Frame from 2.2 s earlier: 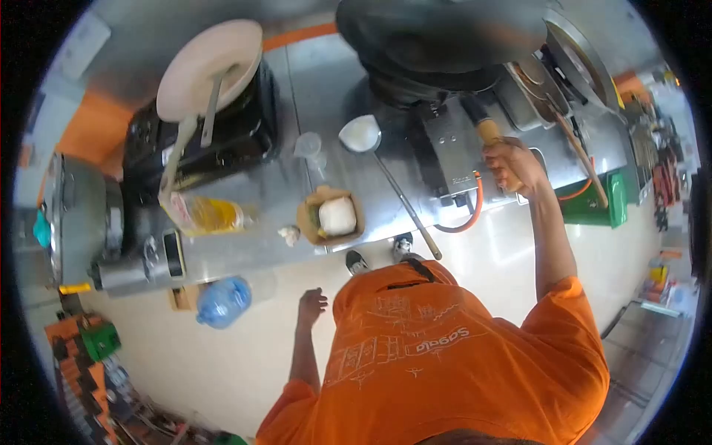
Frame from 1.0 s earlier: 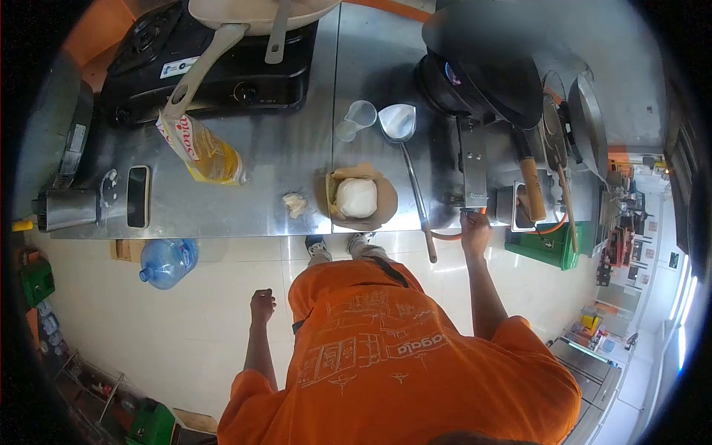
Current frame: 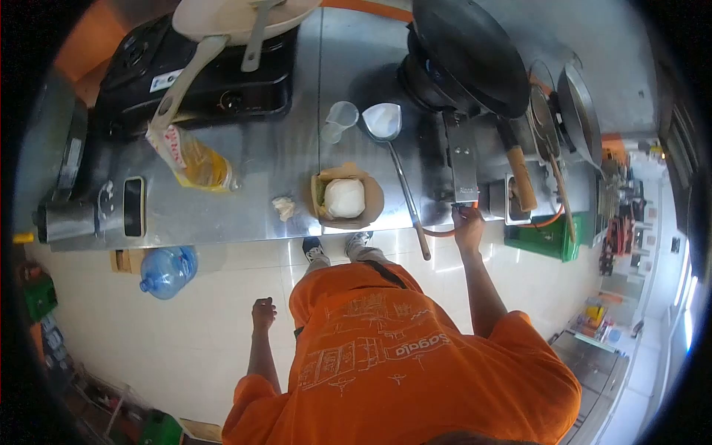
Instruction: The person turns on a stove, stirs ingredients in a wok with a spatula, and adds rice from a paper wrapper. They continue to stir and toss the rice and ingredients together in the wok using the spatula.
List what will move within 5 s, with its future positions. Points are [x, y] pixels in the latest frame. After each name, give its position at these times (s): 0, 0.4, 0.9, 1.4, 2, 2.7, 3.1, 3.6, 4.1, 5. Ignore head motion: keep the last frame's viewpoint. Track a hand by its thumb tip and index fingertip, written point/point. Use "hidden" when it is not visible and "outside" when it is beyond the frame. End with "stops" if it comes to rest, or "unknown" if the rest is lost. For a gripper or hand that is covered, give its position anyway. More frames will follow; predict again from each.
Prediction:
small black spoon: hidden [532, 207] [536, 208] [553, 205] [536, 110] [536, 107] [539, 101] [538, 105] [540, 108] [576, 185]
left hand: [270, 298]/[271, 299] [280, 294]/[280, 301] [492, 253]/[482, 259] [502, 198]/[497, 201] [537, 182]/[528, 177] [537, 182]/[529, 179] [537, 182]/[528, 179] [538, 182]/[529, 182] [538, 183]/[529, 179] [527, 236]/[520, 235]
right hand: [458, 210]/[464, 211] [469, 221]/[474, 219] [537, 216]/[538, 221] [552, 223]/[550, 225] [547, 130]/[544, 120] [550, 125]/[550, 120] [552, 122]/[553, 117] [552, 126]/[548, 114] [554, 124]/[553, 118] [577, 205]/[572, 206]

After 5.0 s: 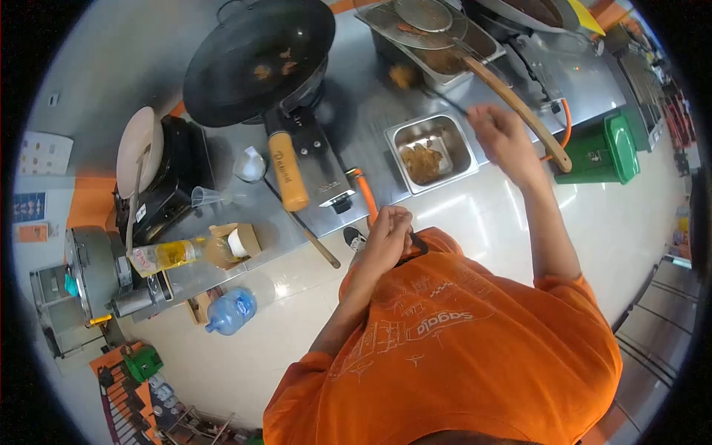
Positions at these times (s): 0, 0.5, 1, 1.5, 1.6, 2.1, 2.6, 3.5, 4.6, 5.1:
small black spoon: [432, 91] [443, 175] [437, 176] [432, 185] [436, 182] [451, 182] [446, 184] [422, 104] [311, 57] [309, 53]
small square steel container: [432, 152] [435, 154] [441, 159] [443, 158] [443, 157] [445, 152] [443, 154] [421, 143] stops
left hand: [408, 214]/[407, 214] [428, 192]/[419, 192] [433, 201]/[427, 198] [433, 200]/[427, 197] [433, 199]/[427, 196] [434, 195]/[427, 193] [430, 195]/[422, 193] [404, 183]/[396, 181] [282, 173]/[295, 165] [280, 173]/[295, 166]
right hand: [473, 120]/[471, 124] [469, 188]/[465, 182] [463, 196]/[464, 196] [449, 194]/[443, 194] [454, 190]/[444, 189] [470, 193]/[459, 192] [463, 197]/[458, 203] [449, 137]/[439, 134] [345, 59]/[340, 52] [341, 57]/[337, 52]

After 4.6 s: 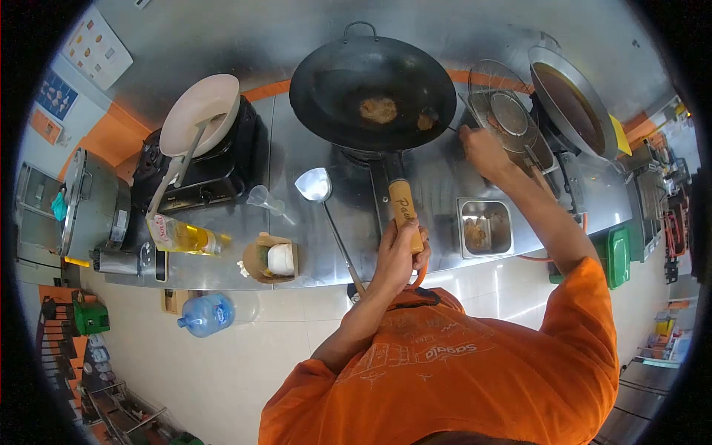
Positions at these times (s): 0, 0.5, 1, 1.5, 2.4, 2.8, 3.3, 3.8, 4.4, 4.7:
small black spoon: [443, 125] [444, 121] [444, 125] [446, 125] [428, 98] [424, 101] [429, 101] [430, 96] [428, 89] [439, 70]
right hand: [470, 141]/[468, 133] [468, 138]/[467, 132] [471, 140]/[468, 134] [472, 138]/[468, 131] [448, 105]/[446, 101] [447, 104]/[445, 99] [451, 106]/[447, 101] [452, 107]/[448, 102] [457, 98]/[456, 96] [468, 85]/[466, 80]

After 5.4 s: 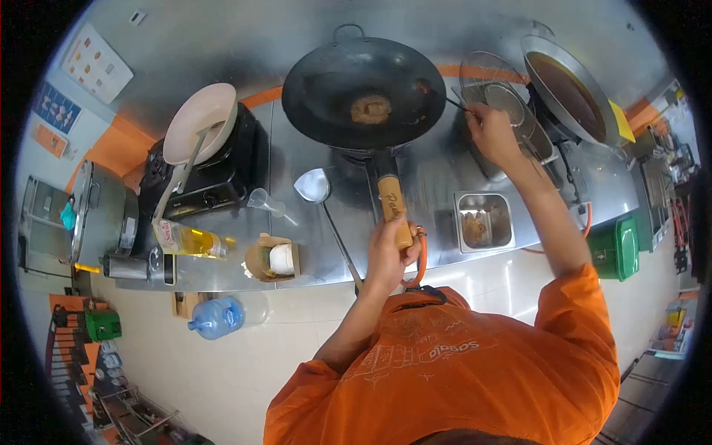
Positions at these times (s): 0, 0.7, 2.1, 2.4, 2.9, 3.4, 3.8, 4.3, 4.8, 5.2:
long metal spatula: [335, 231] [337, 235] [381, 117] [376, 121] [381, 125] [385, 113] [368, 118] [375, 132] [404, 109] [398, 110]
small black spoon: [443, 97] [504, 238] stops
left hand: [395, 214]/[408, 211] [364, 278]/[368, 286] [313, 353]/[311, 352] [311, 360]/[312, 362] [314, 364]/[315, 361] [304, 362]/[305, 363] [302, 361]/[303, 365] [283, 299]/[293, 311] [409, 196]/[405, 203] [404, 201]/[399, 204]
right hand: [471, 116]/[473, 116] [484, 254]/[488, 242] [426, 121]/[443, 122] [410, 121]/[432, 122] [406, 118]/[429, 118] [402, 113]/[419, 114] [411, 132]/[428, 133] [414, 135]/[434, 135] [434, 118]/[446, 120] [446, 116]/[453, 118]

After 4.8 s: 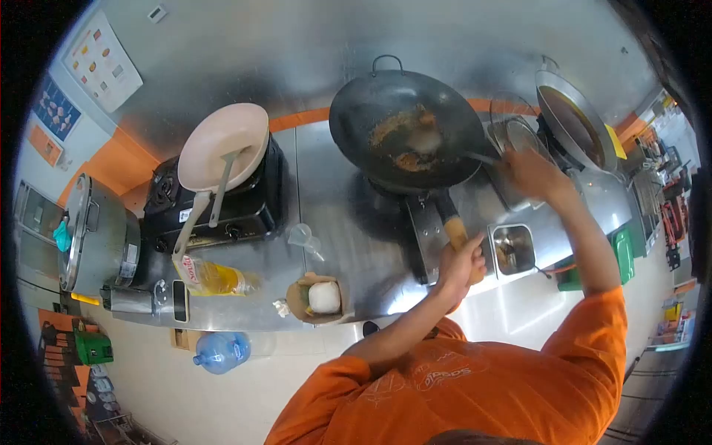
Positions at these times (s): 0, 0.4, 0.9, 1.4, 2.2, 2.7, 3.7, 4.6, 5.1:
long metal spatula: [467, 154] [467, 154] [471, 160] [473, 119] [474, 131] [478, 140] [448, 145] [448, 142] [417, 157]
left hand: [482, 237]/[476, 242] [479, 241]/[473, 244] [483, 237]/[478, 240] [481, 237]/[478, 240] [477, 236]/[472, 241] [471, 237]/[469, 244] [384, 302]/[390, 299] [352, 366]/[352, 361] [445, 299]/[446, 292]
right hand: [502, 166]/[507, 167] [513, 166]/[516, 166] [511, 161]/[515, 161] [504, 111]/[516, 105] [514, 120]/[523, 116] [516, 143]/[523, 145] [499, 162]/[503, 162] [489, 143]/[500, 142] [462, 163]/[478, 161]

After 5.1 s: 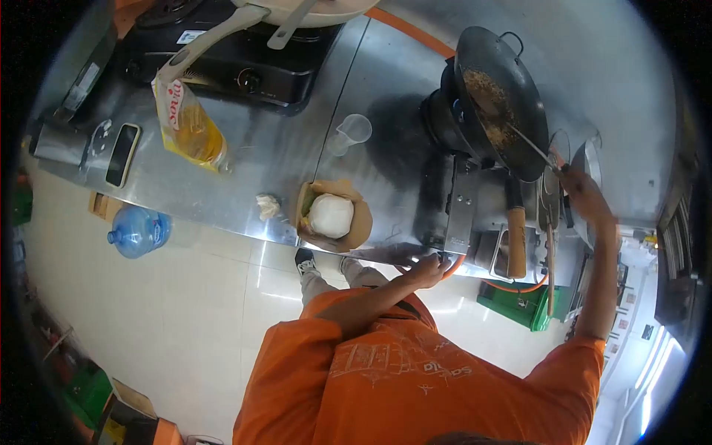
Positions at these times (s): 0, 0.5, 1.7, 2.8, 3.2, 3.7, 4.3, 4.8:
long metal spatula: [526, 140] [537, 162] [561, 168] [550, 157] [557, 179] [557, 159] [565, 172] [562, 162]
black stove knob: [443, 259] [444, 259] hidden hidden [481, 270] stops
left hand: [445, 270]/[446, 263] [450, 258]/[446, 267] [530, 254]/[516, 257] [366, 246]/[355, 234] [287, 304]/[285, 317] [286, 318]/[278, 325] [276, 308]/[273, 315] [278, 316]/[278, 325]
right hand: [565, 177]/[572, 185] [577, 191]/[581, 193] [584, 196]/[584, 197] [573, 188]/[572, 189] [580, 210]/[578, 211] [573, 191]/[570, 190] [583, 197]/[581, 198] [578, 190]/[575, 188]

